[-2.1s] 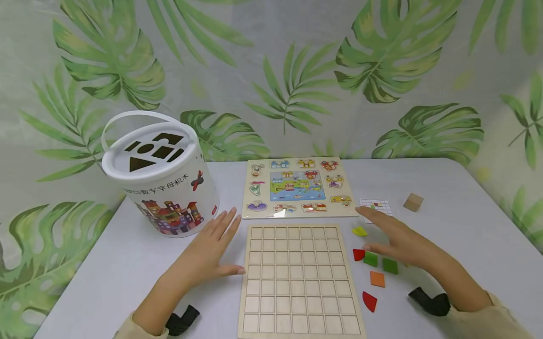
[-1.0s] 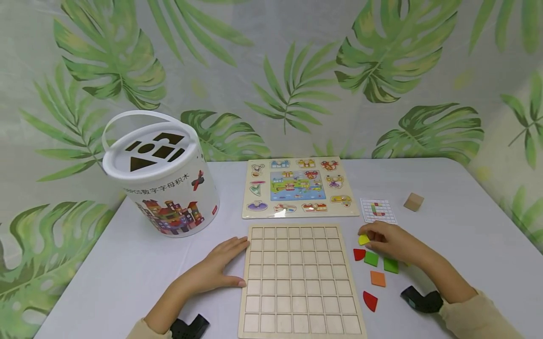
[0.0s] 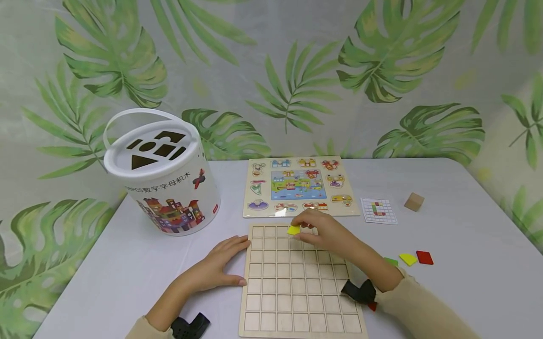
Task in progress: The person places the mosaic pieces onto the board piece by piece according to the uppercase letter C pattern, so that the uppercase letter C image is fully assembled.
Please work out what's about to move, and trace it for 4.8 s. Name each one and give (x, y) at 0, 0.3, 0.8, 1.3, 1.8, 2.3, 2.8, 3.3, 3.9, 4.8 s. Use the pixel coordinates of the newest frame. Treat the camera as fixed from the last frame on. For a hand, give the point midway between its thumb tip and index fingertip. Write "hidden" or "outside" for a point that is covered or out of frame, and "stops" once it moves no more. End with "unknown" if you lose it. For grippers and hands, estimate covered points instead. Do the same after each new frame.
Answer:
yellow quarter-circle tile: (294, 230) (286, 239) stops
red square tile: (425, 257) (425, 257) (425, 257) (425, 257) (425, 257) (425, 257) (425, 260) (414, 242) (314, 225) (295, 243)
right hand: (297, 232) (288, 240) (285, 242) (285, 243) (324, 230) (398, 241) (422, 258) (411, 244) (316, 227) (298, 243)

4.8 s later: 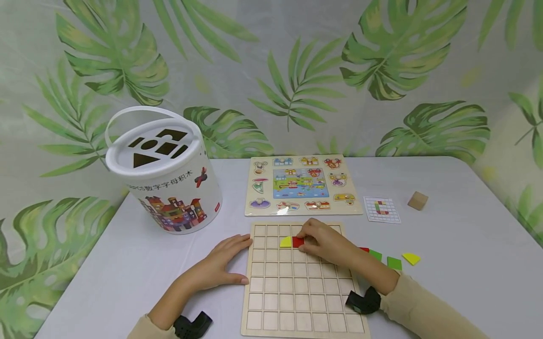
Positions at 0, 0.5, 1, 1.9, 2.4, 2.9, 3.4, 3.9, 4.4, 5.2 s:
yellow quarter-circle tile: (411, 258) (411, 258) (411, 258) (406, 251) (348, 227) (310, 235) (310, 242) stops
right hand: (300, 242) (320, 234) (391, 244) (402, 252) (347, 228) (310, 234) (311, 241) (319, 233) (365, 240) (373, 251)

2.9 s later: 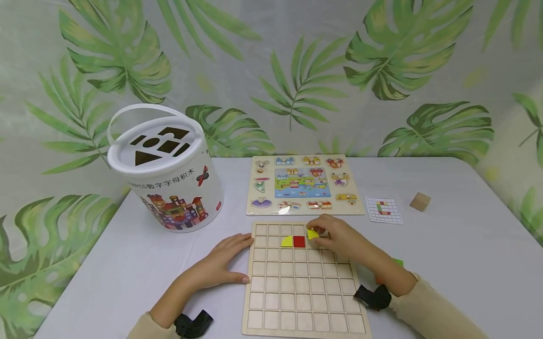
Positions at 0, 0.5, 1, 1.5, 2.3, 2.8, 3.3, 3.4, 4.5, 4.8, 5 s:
green square tile: (377, 258) (377, 258) (377, 258) (377, 258) (374, 250) (320, 235) (295, 251) (293, 252) (286, 253) stops
right hand: (312, 234) (312, 241) (321, 233) (368, 241) (375, 251) (324, 236) (296, 250) (295, 252) (291, 254) (298, 246) (314, 243)

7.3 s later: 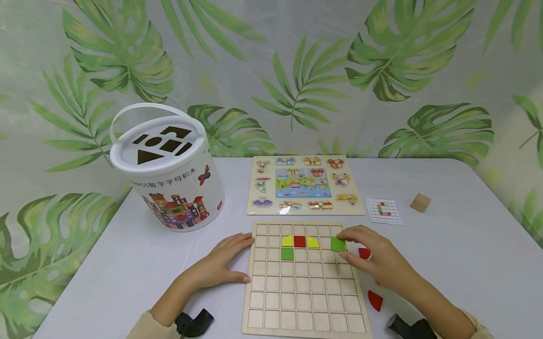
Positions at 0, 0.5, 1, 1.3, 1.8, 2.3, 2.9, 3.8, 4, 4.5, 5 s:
green square tile: (339, 245) (298, 246) (290, 266) stops
red quarter-circle tile: (365, 253) (365, 253) (365, 253) (365, 253) (365, 253) (365, 253) (365, 253) (363, 254) (355, 256) (312, 266) (290, 283)
right hand: (341, 246) (302, 247) (292, 265) (292, 266) (292, 268) (325, 250) (364, 254) (365, 256) (357, 257) (316, 268) (292, 285)

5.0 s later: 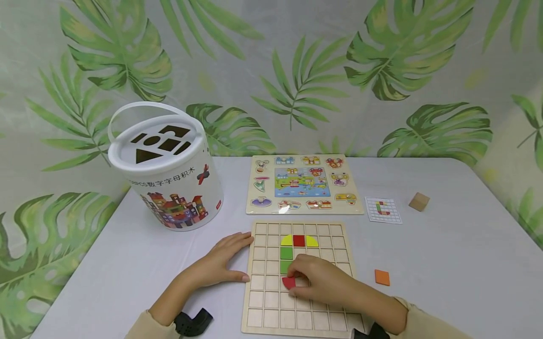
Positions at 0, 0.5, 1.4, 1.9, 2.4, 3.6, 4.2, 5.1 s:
orange square tile: (382, 277) (382, 277) (382, 277) (382, 277) (383, 278) (310, 283) (301, 282) (302, 283)
right hand: (291, 284) (290, 282) (330, 262) (376, 265) (384, 276) (313, 283) (307, 282) (359, 278)

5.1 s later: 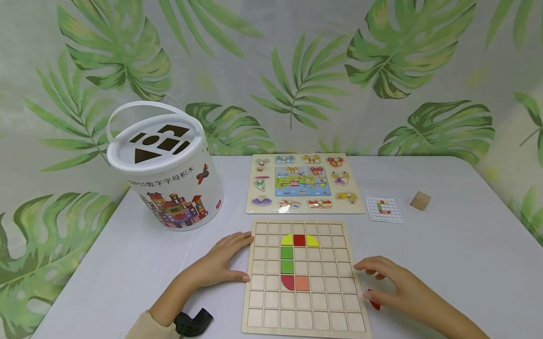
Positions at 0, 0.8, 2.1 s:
red quarter-circle tile: (374, 302) (374, 290) hidden
right hand: (360, 278) (374, 288) unknown

